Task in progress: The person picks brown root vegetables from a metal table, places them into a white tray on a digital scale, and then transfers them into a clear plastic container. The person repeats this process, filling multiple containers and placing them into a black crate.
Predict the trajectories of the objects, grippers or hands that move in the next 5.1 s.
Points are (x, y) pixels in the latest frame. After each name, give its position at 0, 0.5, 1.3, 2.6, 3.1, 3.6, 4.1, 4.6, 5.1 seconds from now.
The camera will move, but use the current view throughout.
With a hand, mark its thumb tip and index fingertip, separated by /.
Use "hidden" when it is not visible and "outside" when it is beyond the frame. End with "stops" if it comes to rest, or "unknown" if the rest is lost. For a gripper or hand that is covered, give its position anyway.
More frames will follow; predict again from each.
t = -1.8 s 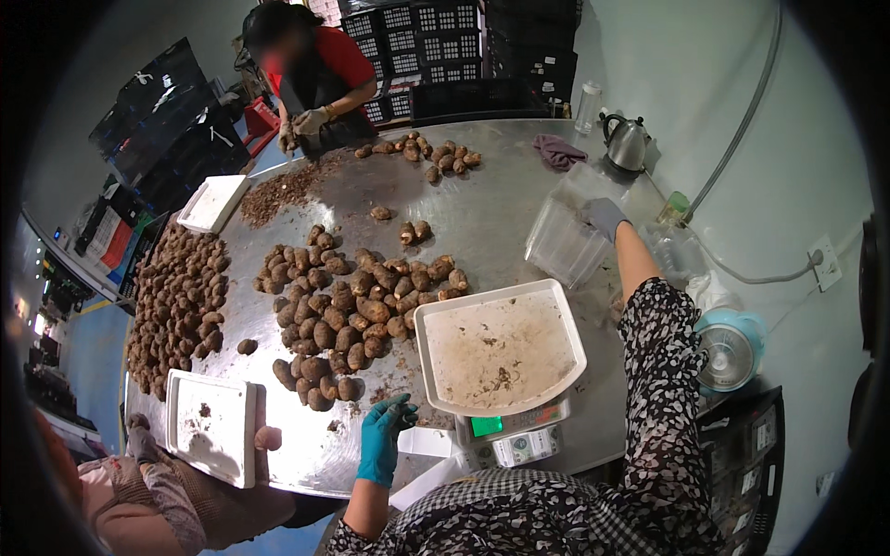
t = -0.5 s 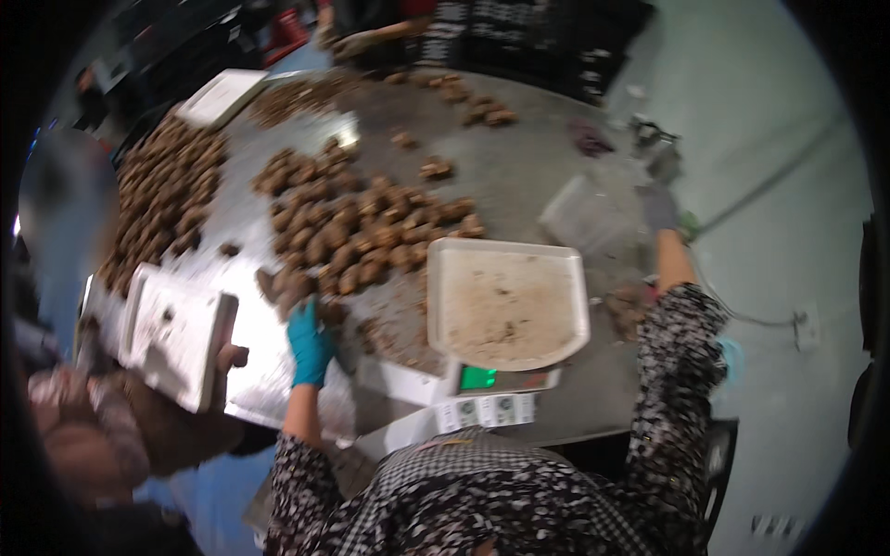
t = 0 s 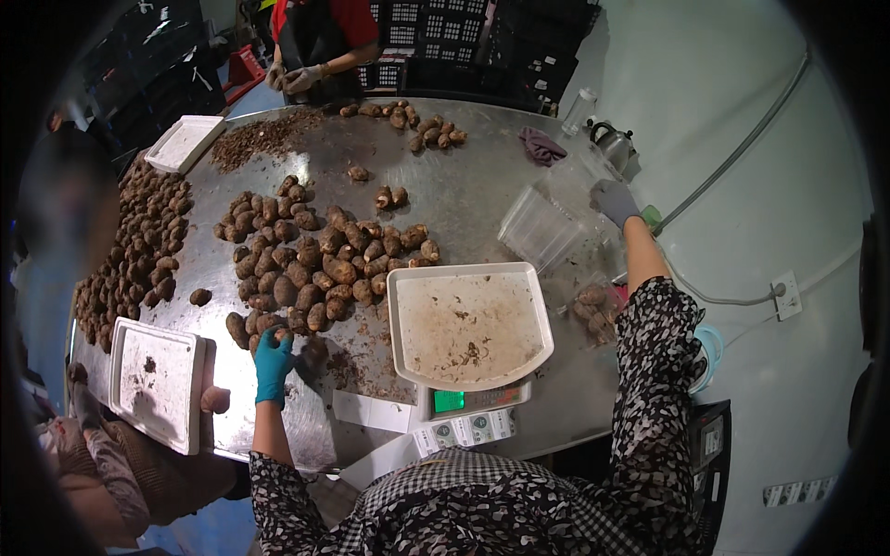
clear plastic clamshell container: (581, 188) (572, 203) (466, 320) (465, 327) stops
brown taro root: (309, 350) (274, 352) (340, 344) (452, 335) (452, 335) (452, 335) (452, 335) (452, 335) hidden
brown taro root: hidden hidden (320, 318) (337, 337) (446, 334) stops
brown taro root: hidden hidden hidden hidden hidden (327, 321) (333, 325) (353, 317) (495, 344)
brown taro root: hidden hidden hidden hidden hidden (312, 323) (317, 336) (343, 353) (448, 355)
left hand: (288, 337)/(282, 328) (266, 344)/(268, 335) (319, 355)/(341, 323) (338, 335)/(328, 318) (348, 304)/(327, 280) (306, 329)/(300, 311) (325, 333)/(304, 318) (330, 318)/(358, 301) (368, 289)/(341, 259)
right hand: (590, 197)/(593, 198) (583, 188)/(587, 187) (487, 376)/(490, 362) (510, 324)/(502, 288) (520, 330)/(500, 295) stops

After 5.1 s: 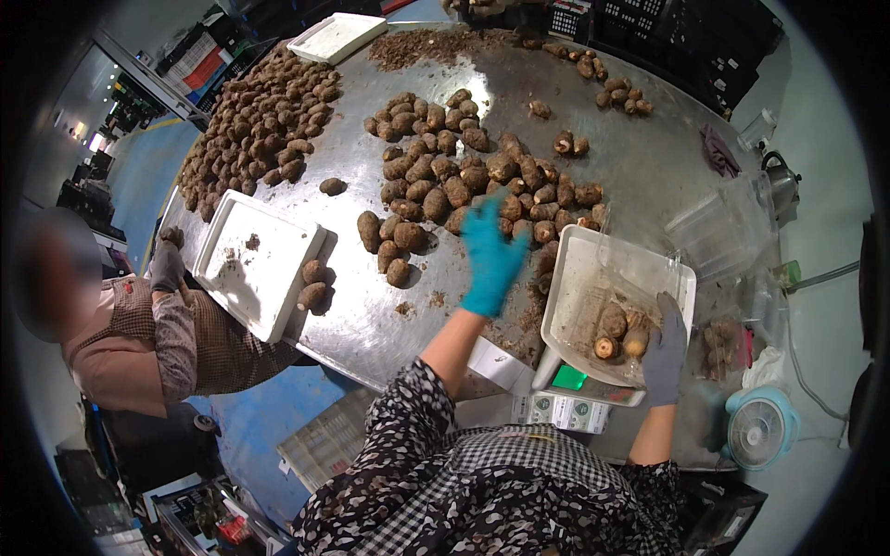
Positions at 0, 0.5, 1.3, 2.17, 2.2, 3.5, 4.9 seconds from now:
brown taro root: hidden (490, 234) (631, 347) hidden hidden hidden hidden
brown taro root: hidden hidden (494, 230) (616, 357) (616, 357) (616, 357) hidden
brown taro root: hidden hidden hidden hidden hidden (546, 232) (537, 291)
left hand: (534, 235)/(515, 194) (469, 229)/(485, 215) (497, 242)/(492, 240) (562, 245)/(549, 213) (542, 237)/(529, 207) (553, 233)/(559, 230) (507, 278)/(551, 276)

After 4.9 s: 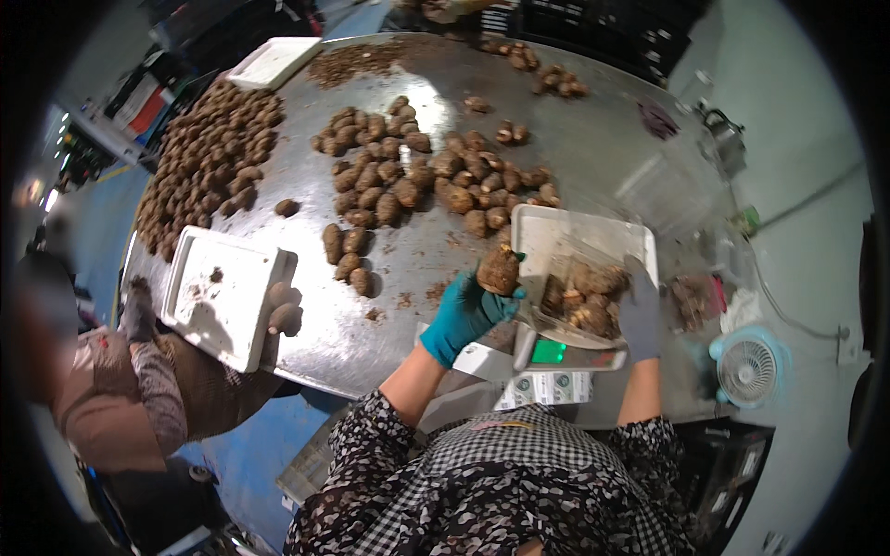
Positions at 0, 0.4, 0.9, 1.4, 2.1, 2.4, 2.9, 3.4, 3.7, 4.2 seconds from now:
brown taro root: (498, 271) (578, 261) (562, 266) stops
brown taro root: hidden hidden (347, 265) (353, 243) (462, 266) (439, 260) (435, 274) hidden hidden hidden
brown taro root: (363, 282) (363, 282) (357, 281) (360, 264) (451, 301) (445, 303) (438, 305) hidden hidden hidden
brown taro root: hidden hidden hidden hidden hidden hidden (349, 193) (401, 233) (417, 235) (417, 235)
long brown taro root: hidden hidden hidden hidden hidden hidden hidden (454, 199) (462, 191) (463, 237)
left hand: (467, 263)/(510, 255) (576, 285)/(571, 239) (371, 279)/(331, 254) (367, 258)/(346, 232) (448, 271)/(461, 262) (445, 269)/(438, 249) (372, 196)/(350, 176) (445, 258)/(447, 238) (483, 204)/(483, 187) (470, 284)/(474, 255)
right hand: (631, 293)/(628, 257) (634, 293)/(650, 260) (691, 316)/(689, 300) (673, 313)/(672, 298) (610, 324)/(600, 313) (633, 316)/(624, 304) (684, 312)/(680, 300) (670, 308)/(667, 297) (673, 305)/(670, 294) (670, 315)/(668, 303)

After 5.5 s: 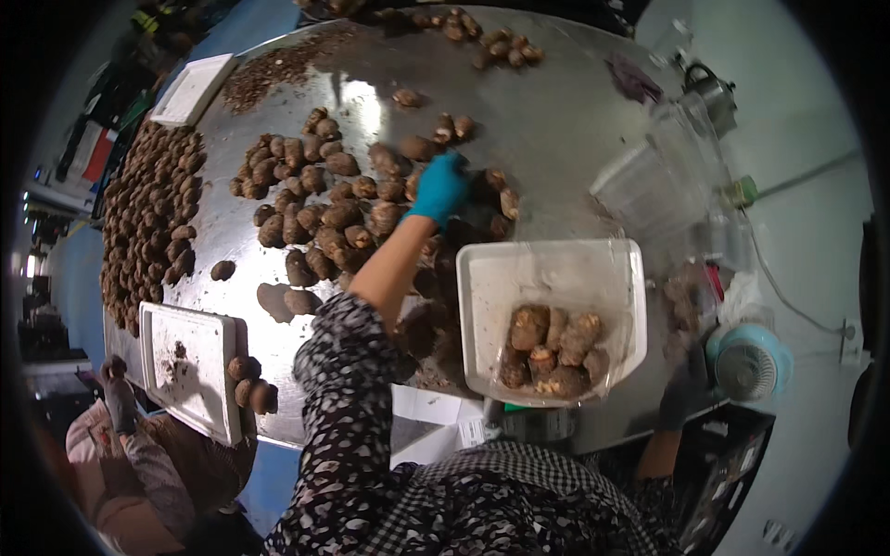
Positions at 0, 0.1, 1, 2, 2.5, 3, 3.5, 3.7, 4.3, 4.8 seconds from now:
clear plastic clamshell container: (556, 339) (556, 339) (556, 339) (561, 355) (562, 334) (584, 348) (576, 334) stops
strip of label backing paper: (470, 428) (470, 428) (470, 428) (470, 428) (470, 428) (470, 428) (470, 428) (470, 428) (538, 423) (596, 475)
printed product label: hidden hidden hidden hidden hidden hidden hidden hidden (574, 414) (624, 440)
left hand: (470, 180)/(468, 170) (470, 174)/(469, 167) (348, 337)/(356, 317) (495, 372)/(491, 335) (512, 384)/(515, 369) (530, 381)/(528, 353) (499, 383)/(498, 352) (456, 400)/(461, 386) (523, 420)/(528, 399) (611, 424)/(620, 419)
right hand: (683, 360)/(683, 345) (680, 362)/(680, 347) (684, 369)/(689, 349) (609, 380)/(621, 358) (621, 342)/(622, 317) (561, 350)/(567, 309) (590, 300)/(597, 268) (647, 326)/(648, 317) (560, 447)/(556, 437) (615, 459)/(635, 448)

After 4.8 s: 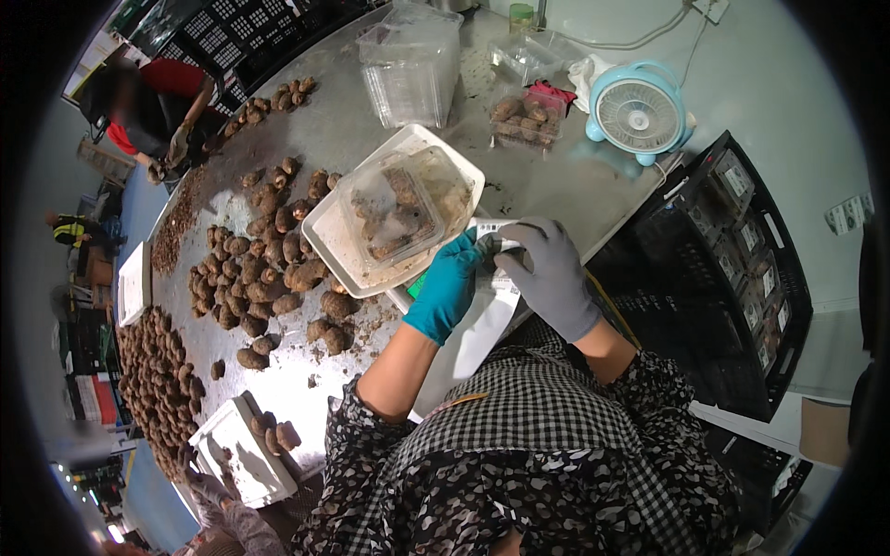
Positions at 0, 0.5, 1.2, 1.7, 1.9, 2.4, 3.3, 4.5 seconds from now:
clear plastic clamshell container: (392, 211) (392, 211) (392, 211) (392, 211) (392, 211) (391, 216) (402, 210) (413, 192)
strip of label backing paper: (487, 285) (465, 313) (458, 351) (420, 346) (392, 357) (372, 384) (372, 384) hidden
printed product label: (503, 243) (472, 267) (452, 215) (386, 205) (387, 205) (388, 207) (401, 203) (401, 187)
left hand: (483, 242)/(493, 234) (455, 264)/(472, 260) (475, 321)/(478, 312) (408, 327)/(408, 322) (376, 330)/(378, 324) (366, 261)/(361, 226) (334, 301)/(338, 295) (380, 236)/(382, 228)
right hand: (505, 262)/(509, 237) (482, 288)/(483, 271) (473, 191)/(471, 175) (392, 183)/(389, 172) (393, 186)/(389, 174) (393, 203)/(389, 177) (443, 205)/(449, 201) (421, 199)/(423, 167)

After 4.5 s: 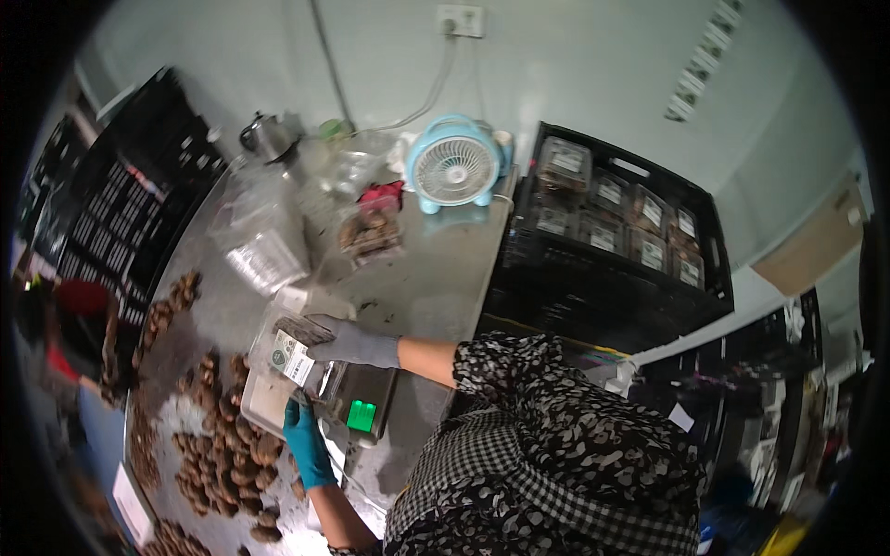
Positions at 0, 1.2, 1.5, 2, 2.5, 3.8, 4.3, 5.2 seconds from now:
clear plastic clamshell container: (303, 354) (561, 190) (554, 175) (554, 175) hidden hidden hidden hidden
strip of label backing paper: hidden (347, 457) (344, 325) (304, 267) (324, 151) (403, 410) stops
printed product label: (291, 357) (512, 195) (555, 166) (555, 166) hidden hidden hidden hidden
long brown taro root: (266, 450) (266, 450) (266, 450) (266, 450) (266, 450) (266, 450) (276, 449) (319, 369)
left hand: (300, 399)/(301, 389) (324, 399)/(326, 384) (292, 223)/(294, 203) (231, 122)/(224, 110) (274, 138)/(273, 128) (293, 452)/(289, 443) (290, 448)/(264, 434) (278, 406)/(256, 401)
right hand: (313, 356)/(303, 325) (564, 191)/(564, 177) (423, 419)/(367, 400) (333, 375)/(316, 362) (421, 173)/(427, 180) (352, 365)/(339, 356) (310, 332)/(277, 328) (322, 315)/(290, 322)

